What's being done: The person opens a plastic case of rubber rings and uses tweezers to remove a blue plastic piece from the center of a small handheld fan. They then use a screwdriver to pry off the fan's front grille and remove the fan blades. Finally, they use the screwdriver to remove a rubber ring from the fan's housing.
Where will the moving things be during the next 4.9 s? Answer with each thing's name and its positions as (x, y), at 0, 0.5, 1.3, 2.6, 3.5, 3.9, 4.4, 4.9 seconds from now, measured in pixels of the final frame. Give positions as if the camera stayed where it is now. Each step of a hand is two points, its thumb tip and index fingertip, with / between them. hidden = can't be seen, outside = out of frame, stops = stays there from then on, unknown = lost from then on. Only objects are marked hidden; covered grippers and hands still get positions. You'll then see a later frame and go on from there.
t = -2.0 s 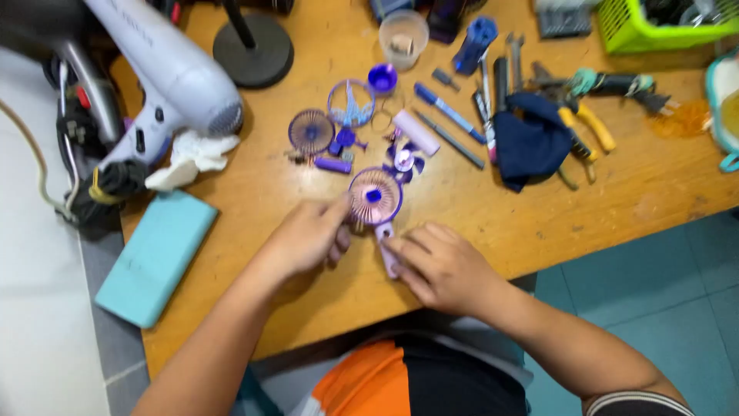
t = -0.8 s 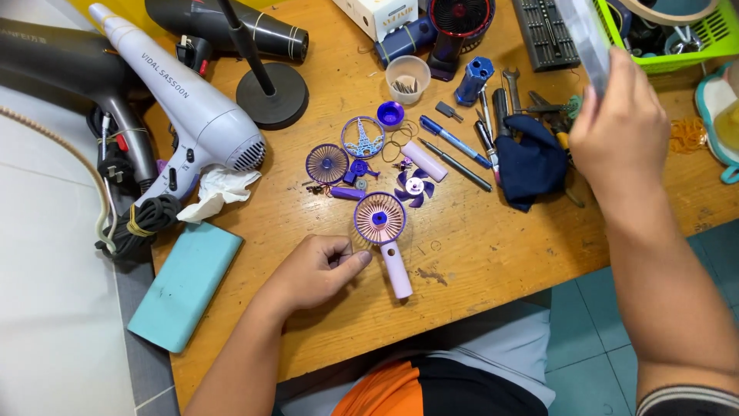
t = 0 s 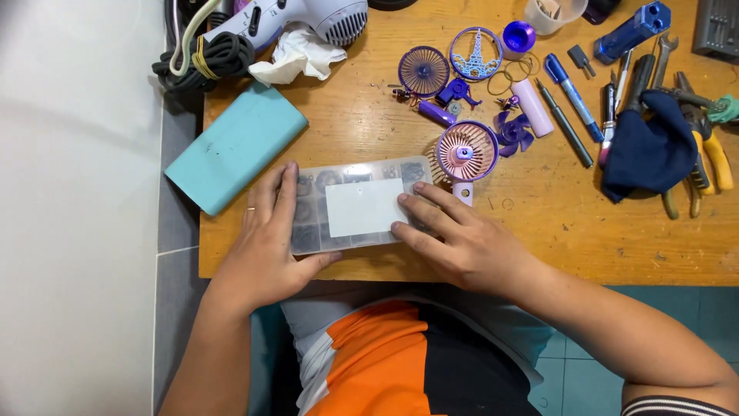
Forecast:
clear plastic compartment case of rubber rings: (361, 206) (382, 187) (386, 182) (387, 168) (382, 185) (379, 175) (374, 166) (378, 159)
left hand: (337, 257)/(291, 166) (353, 229)/(326, 142) (356, 226)/(321, 142) (362, 212)/(339, 156) (366, 227)/(307, 126) (352, 220)/(312, 136) (349, 213)/(309, 124) (360, 163)/(348, 132)
right hand: (415, 247)/(400, 227) (377, 213)/(368, 195) (377, 220)/(373, 204) (392, 191)/(386, 175) (402, 158)/(402, 147) (376, 60)/(383, 53) (518, 81)/(528, 27) (520, 188)/(545, 136)

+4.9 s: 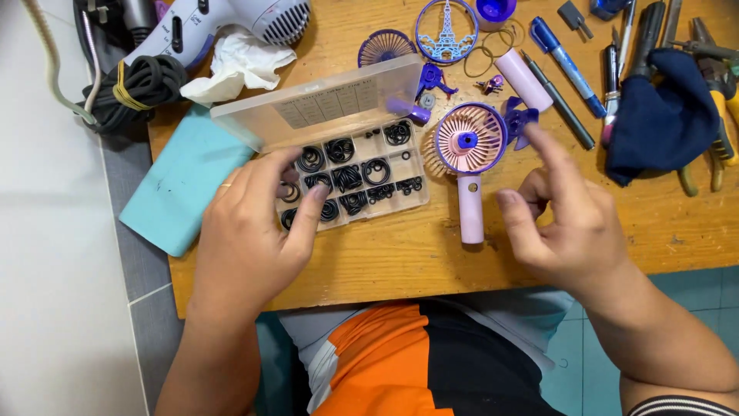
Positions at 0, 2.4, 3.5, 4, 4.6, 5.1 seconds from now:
navy blue cloth: (661, 118) (661, 118) outside outside hidden hidden
metal tweezers: hidden hidden (698, 97) (685, 93) (696, 136) (547, 190)
left hand: (318, 190)/(300, 155) (361, 185)/(362, 183) (369, 150)/(372, 140) (365, 149)/(366, 144) (441, 203)/(441, 178) (464, 236)/(475, 221)
right hand: (509, 191)/(534, 128) (691, 8)/(673, 24) outside (662, 119)/(684, 109) (724, 165)/(720, 151) (565, 215)/(557, 186)

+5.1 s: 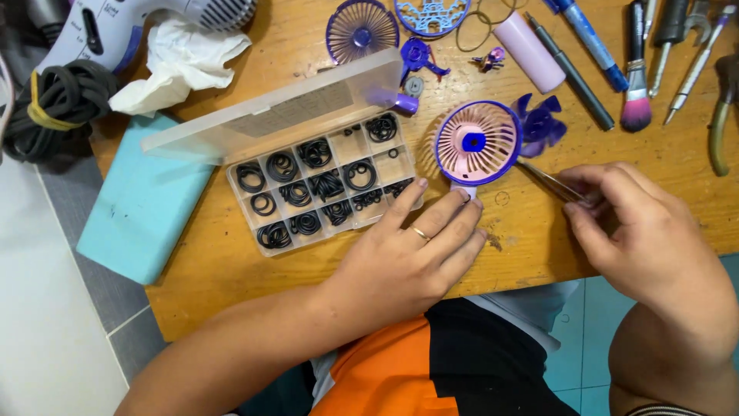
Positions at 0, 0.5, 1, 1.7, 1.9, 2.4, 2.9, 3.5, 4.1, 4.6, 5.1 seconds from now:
small pink and purple handheld fan: (475, 157) (482, 154) (489, 111) (484, 114) (439, 172) (458, 165) stops
metal tweezers: (557, 185) (659, 159) (389, 191) (375, 183) (384, 167) (511, 117) (502, 124) (495, 134) stops
black rubber ring: hidden hidden hidden hidden (348, 182) (457, 152) stops
left hand: (465, 255)/(477, 235) (452, 252)/(466, 242) (450, 257)/(465, 252) (450, 256)/(469, 242) (449, 255)/(470, 243) (448, 265)/(478, 246) (450, 258)/(478, 243) (446, 260)/(477, 245) (451, 258)/(476, 244) stops
right hand: (576, 210)/(568, 179) (643, 155)/(639, 147) (389, 174)/(361, 175) (381, 165)/(351, 173) (361, 172)/(359, 166) (480, 130)/(488, 118) (476, 125)/(479, 119) (473, 130)/(478, 124) (471, 133)/(477, 125) (472, 130)/(481, 125) (472, 131)/(482, 121)

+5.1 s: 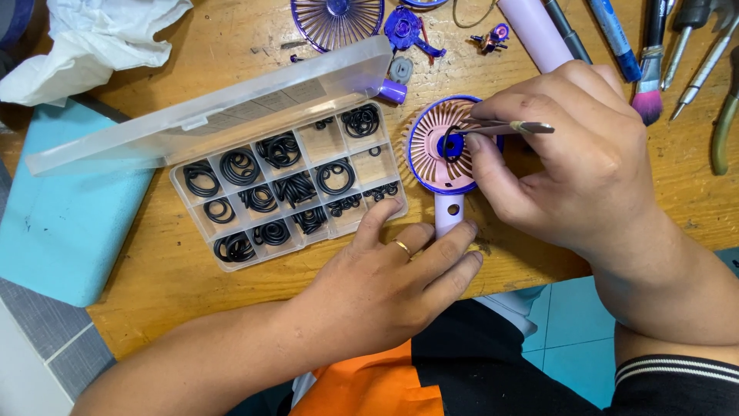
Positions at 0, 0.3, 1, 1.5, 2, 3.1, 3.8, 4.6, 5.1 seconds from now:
metal tweezers: (501, 128) (520, 131) (505, 153) (514, 166) (519, 142) (503, 138) (496, 141) (487, 143) (517, 129)
left hand: (444, 270)/(471, 256) (447, 270)/(471, 256) (445, 266)/(470, 255) (444, 269)/(473, 256) (473, 280)/(475, 243) (478, 239)/(443, 157) (481, 238)/(439, 166) (482, 240)/(433, 167) (479, 241)/(441, 162)
right hand: (471, 124)/(485, 114) (475, 129)/(487, 118) (462, 151)/(469, 137) (468, 164)/(479, 152) (483, 138)/(492, 128) (479, 142)/(481, 125) (476, 144)/(477, 130) (473, 142)/(470, 127) (493, 133)/(491, 118)

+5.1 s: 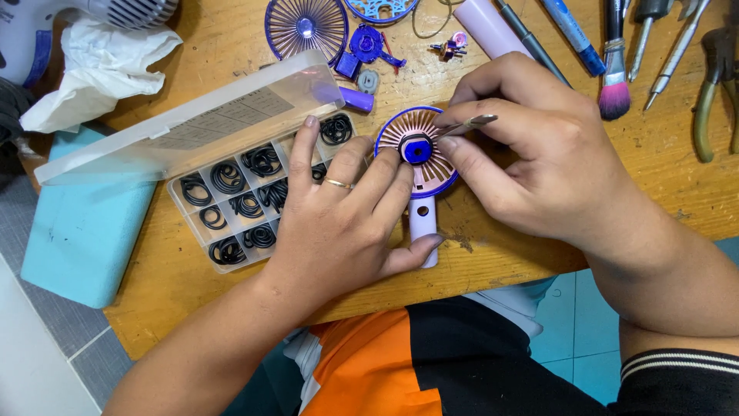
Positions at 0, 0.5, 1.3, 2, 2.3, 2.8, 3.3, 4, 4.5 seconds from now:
metal tweezers: (462, 128) (453, 138) (448, 136) (476, 145) (474, 145) (478, 154) (484, 149) (475, 148) (475, 151)
black rubber ring: (415, 148) (416, 146) (422, 147) (424, 136) (424, 138) (425, 142) stops
left hand: (445, 236)/(405, 164) (448, 236)/(399, 173) (445, 235)/(407, 163) (452, 235)/(413, 166) (453, 233)/(412, 168) (452, 239)/(415, 164) (450, 238)/(422, 167) stops
right hand: (440, 134)/(438, 120) (435, 142)/(430, 127) (436, 148)/(431, 131) (461, 144)/(464, 135) (460, 150)/(462, 136) (460, 151)/(458, 140) (460, 153)/(465, 141) (453, 152)/(461, 142) (452, 148)/(458, 137)

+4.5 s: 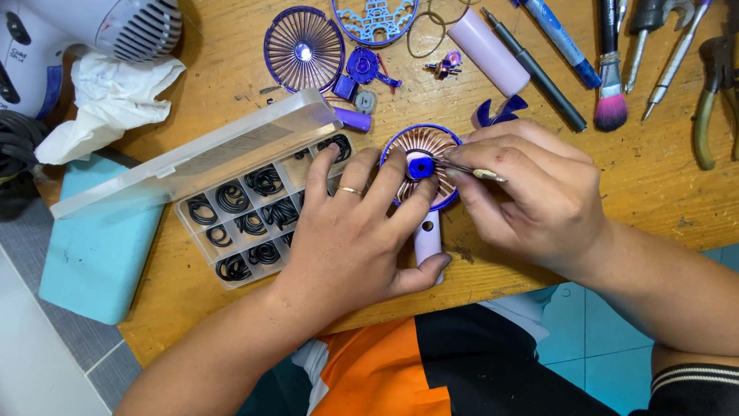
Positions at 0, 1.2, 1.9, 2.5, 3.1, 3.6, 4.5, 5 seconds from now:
small pink and purple handheld fan: (424, 184) (426, 176) (376, 216) (322, 216) (350, 203) (353, 206) stops
metal tweezers: (470, 170) (473, 160) (618, 241) (546, 182) (524, 186) (540, 189) (424, 256) (419, 253)
black rubber ring: (420, 164) (423, 157) (384, 198) hidden hidden (353, 189) (356, 195) (344, 196)
left hand: (442, 257)/(424, 182) (461, 260)/(404, 147) (368, 230)/(356, 133) (338, 240)/(365, 147) (349, 215)/(363, 162) (354, 217)/(353, 148) (353, 200)/(335, 171) (345, 204)/(348, 162)
right hand: (448, 167)/(453, 156) (450, 160)/(456, 147) (554, 255)/(579, 217) (502, 186)/(514, 165) (482, 193)/(494, 172) (497, 194)/(509, 175) (397, 244)/(404, 234) (393, 237)/(390, 223)

